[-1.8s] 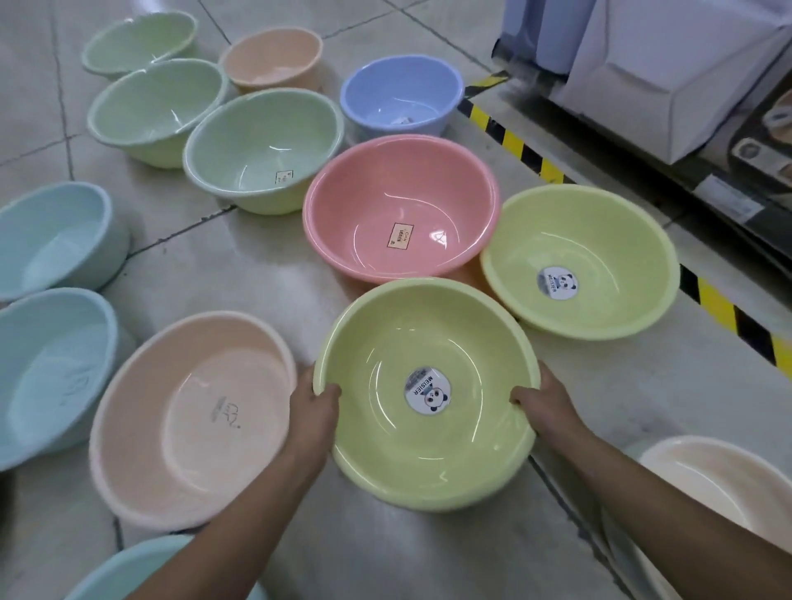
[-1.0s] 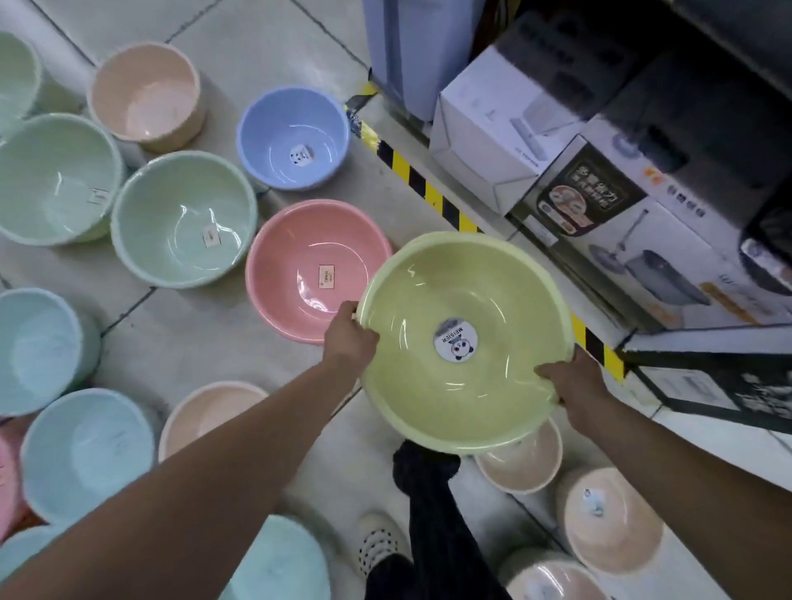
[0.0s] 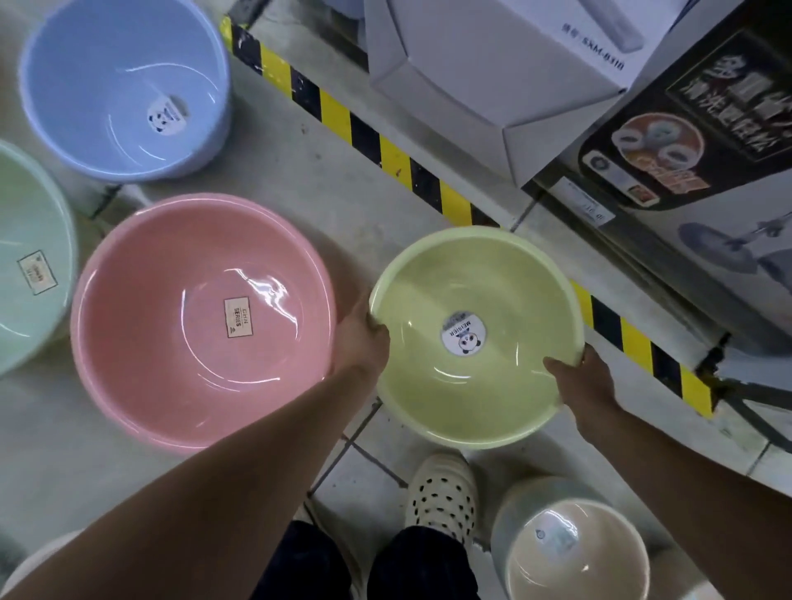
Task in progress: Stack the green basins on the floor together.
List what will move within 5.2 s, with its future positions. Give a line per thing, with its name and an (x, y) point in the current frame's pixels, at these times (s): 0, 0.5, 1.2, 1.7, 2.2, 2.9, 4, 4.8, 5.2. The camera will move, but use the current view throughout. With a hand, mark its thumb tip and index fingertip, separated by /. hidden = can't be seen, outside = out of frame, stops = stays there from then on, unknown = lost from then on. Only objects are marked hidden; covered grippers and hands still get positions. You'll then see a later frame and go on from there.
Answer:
yellow-green basin with panda sticker: (476, 335) (402, 336) hidden outside (84, 26) (45, 7) hidden hidden hidden
left hand: (374, 334)/(385, 287) (214, 345)/(220, 285) unknown
right hand: (545, 359)/(562, 347) (550, 309)/(567, 288) unknown

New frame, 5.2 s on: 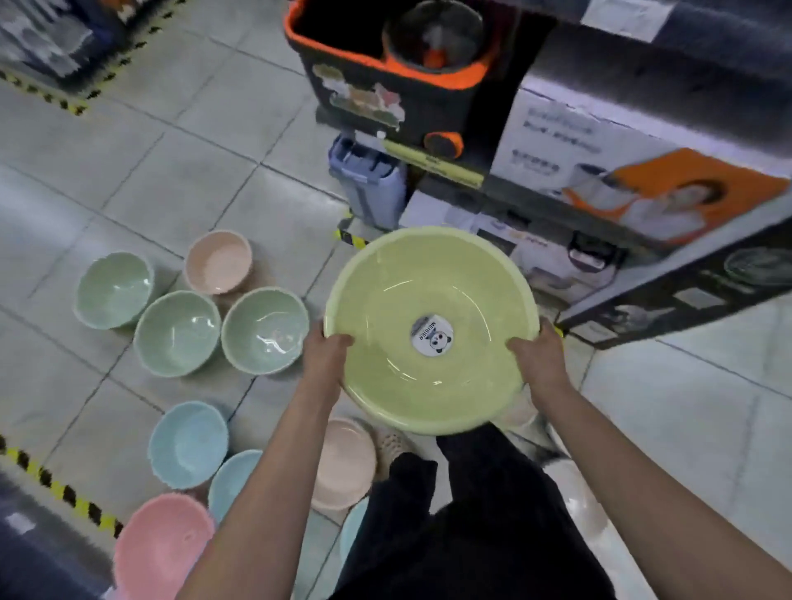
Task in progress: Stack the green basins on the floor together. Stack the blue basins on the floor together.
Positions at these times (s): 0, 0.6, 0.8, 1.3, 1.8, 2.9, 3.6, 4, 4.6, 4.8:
yellow-green basin with panda sticker: (432, 329) (463, 339) (456, 339) (455, 343) (443, 344) stops
teal basin with elephant print: (354, 526) (354, 526) (354, 526) (354, 526) (354, 526) (386, 537) outside outside outside outside
left hand: (353, 345)/(346, 321) (420, 338)/(413, 333) (418, 340)/(411, 342) (421, 348)/(416, 348) (364, 366)/(364, 366) (399, 570)/(402, 578) outside outside outside outside
right hand: (510, 344)/(514, 319) (507, 351)/(511, 341) (494, 347)/(498, 338) (486, 351)/(489, 342) (436, 337)/(440, 328) (393, 509)/(394, 497) outside outside outside outside

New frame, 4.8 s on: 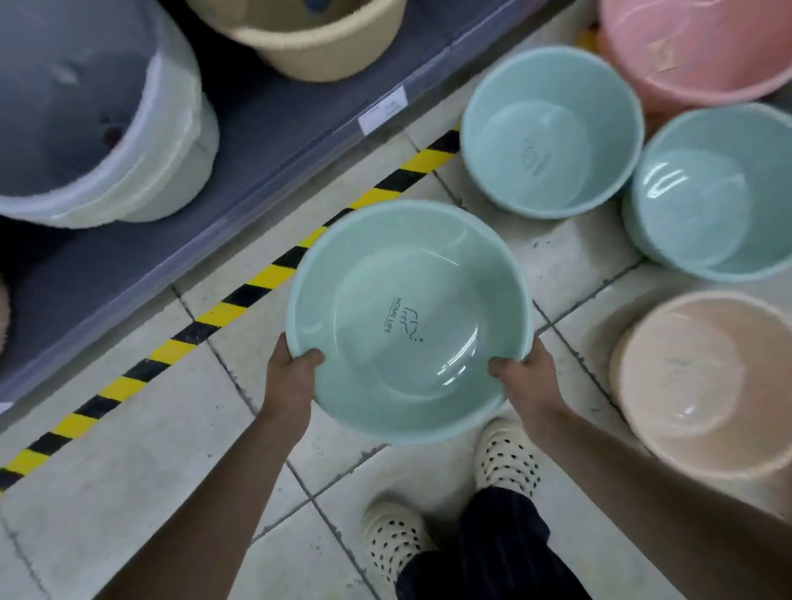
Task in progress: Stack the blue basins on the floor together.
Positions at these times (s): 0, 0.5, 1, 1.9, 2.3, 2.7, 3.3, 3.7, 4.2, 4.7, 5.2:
teal basin with elephant print: (410, 320) (690, 387) (698, 391) outside (620, 117) (554, 134) (526, 164) (592, 145) (746, 184) (694, 225) outside
left hand: (323, 362)/(319, 333) (612, 350)/(624, 329) (652, 345)/(653, 326) (772, 173)/(742, 150) (558, 33)/(548, 26) (500, 81)/(485, 81) (474, 137)/(460, 134) (540, 103)/(543, 74) (691, 131)/(693, 113) (653, 182)/(655, 166) outside
right hand: (493, 368)/(492, 340) outside (746, 480)/(766, 459) outside (761, 167)/(751, 162) (624, 180)/(632, 172) (587, 201)/(605, 192) (693, 200)/(712, 181) outside (768, 281)/(786, 276) outside

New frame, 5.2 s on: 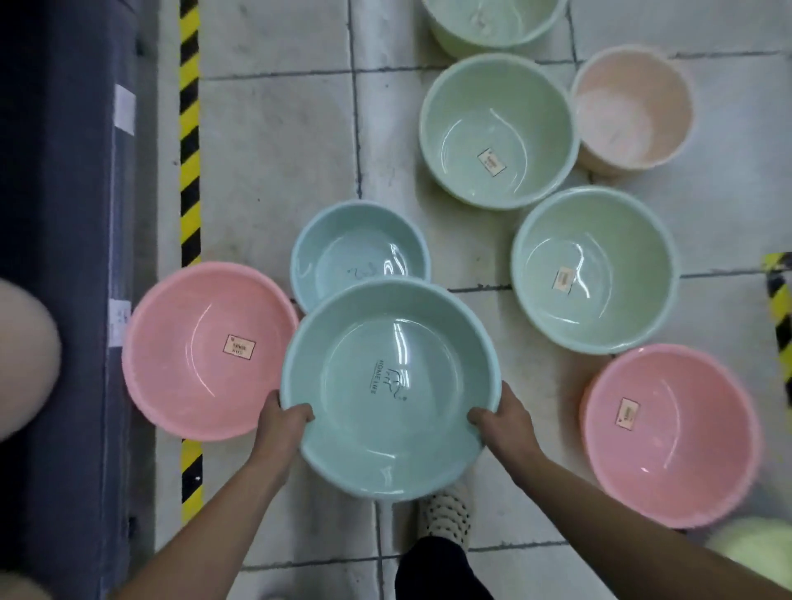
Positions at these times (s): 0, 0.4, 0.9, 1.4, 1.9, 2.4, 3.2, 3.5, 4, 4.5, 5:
teal basin with elephant print: (391, 387) (372, 258) (381, 271) (403, 291) (573, 191) outside outside (666, 54) (690, 43) outside outside
left hand: (313, 415)/(304, 393) (300, 274)/(294, 263) (321, 279)/(321, 270) (343, 294)/(344, 285) (450, 160)/(441, 162) outside outside (616, 25)/(616, 26) (641, 9)/(642, 9) outside outside
right hand: (473, 415)/(476, 382) (449, 296)/(454, 276) (439, 307)/(443, 293) (456, 325)/(466, 307) (683, 263)/(685, 246) outside (740, 72)/(750, 65) (685, 109)/(688, 105) (710, 98)/(713, 98) outside outside

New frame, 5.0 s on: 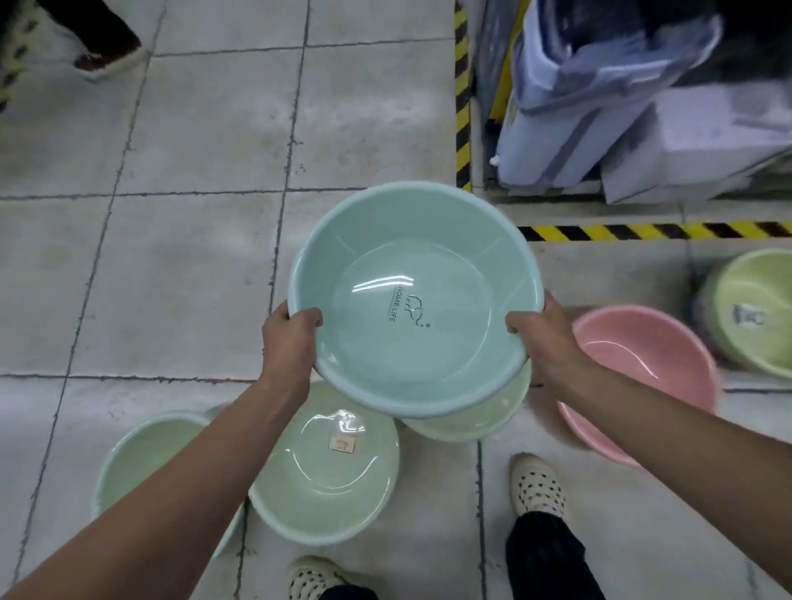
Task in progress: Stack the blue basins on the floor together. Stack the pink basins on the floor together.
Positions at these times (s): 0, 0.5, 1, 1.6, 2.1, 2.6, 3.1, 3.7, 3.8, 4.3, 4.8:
teal basin with elephant print: (416, 298) outside outside outside outside outside outside outside outside hidden hidden
pink basin with label: (640, 377) (640, 377) (640, 377) (640, 377) (640, 377) (640, 377) (646, 388) (521, 362) (489, 360) (451, 361) (462, 358)
left hand: (317, 324)/(321, 313) outside outside outside outside/(785, 484) (654, 414)/(613, 413) (598, 428)/(581, 418) (483, 450)/(456, 435) (461, 446)/(432, 435) (434, 428)/(409, 419) (429, 419)/(409, 411)
right hand: (507, 324)/(505, 297) outside outside outside outside (784, 428)/(784, 411) (716, 417)/(716, 405) (614, 359)/(605, 313) (576, 356)/(568, 316) (510, 353)/(511, 330) (513, 327)/(510, 318)

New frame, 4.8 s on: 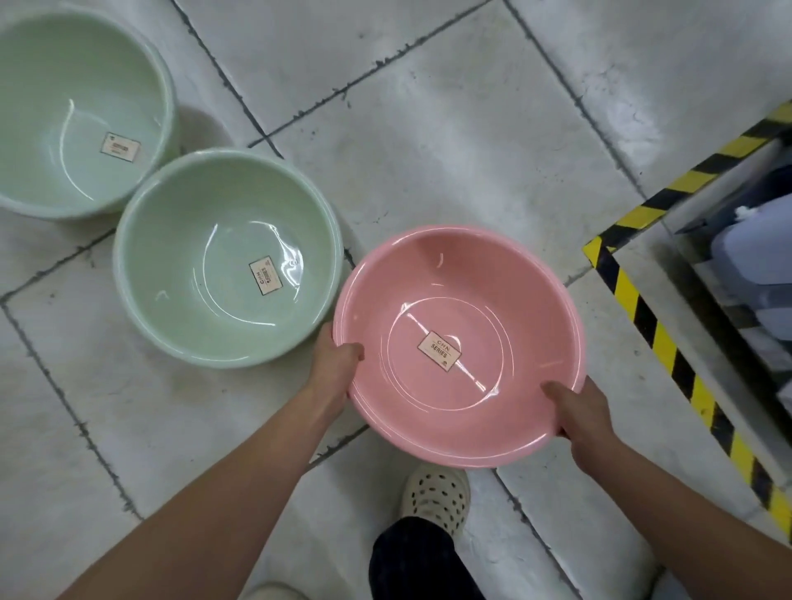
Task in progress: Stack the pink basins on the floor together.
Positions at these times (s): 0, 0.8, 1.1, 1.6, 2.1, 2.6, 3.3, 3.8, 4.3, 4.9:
pink basin with label: (459, 346) (250, 254) (265, 272) (221, 250) (45, 101) (132, 140) outside outside outside outside
left hand: (360, 356)/(352, 326) (105, 294)/(85, 262) (131, 303)/(115, 256) (13, 273)/outside outside outside outside outside outside outside
right hand: (547, 385)/(553, 373) (308, 251)/(327, 247) (305, 276)/(330, 274) (260, 237)/(281, 231) outside (132, 71)/(150, 63) outside outside outside outside

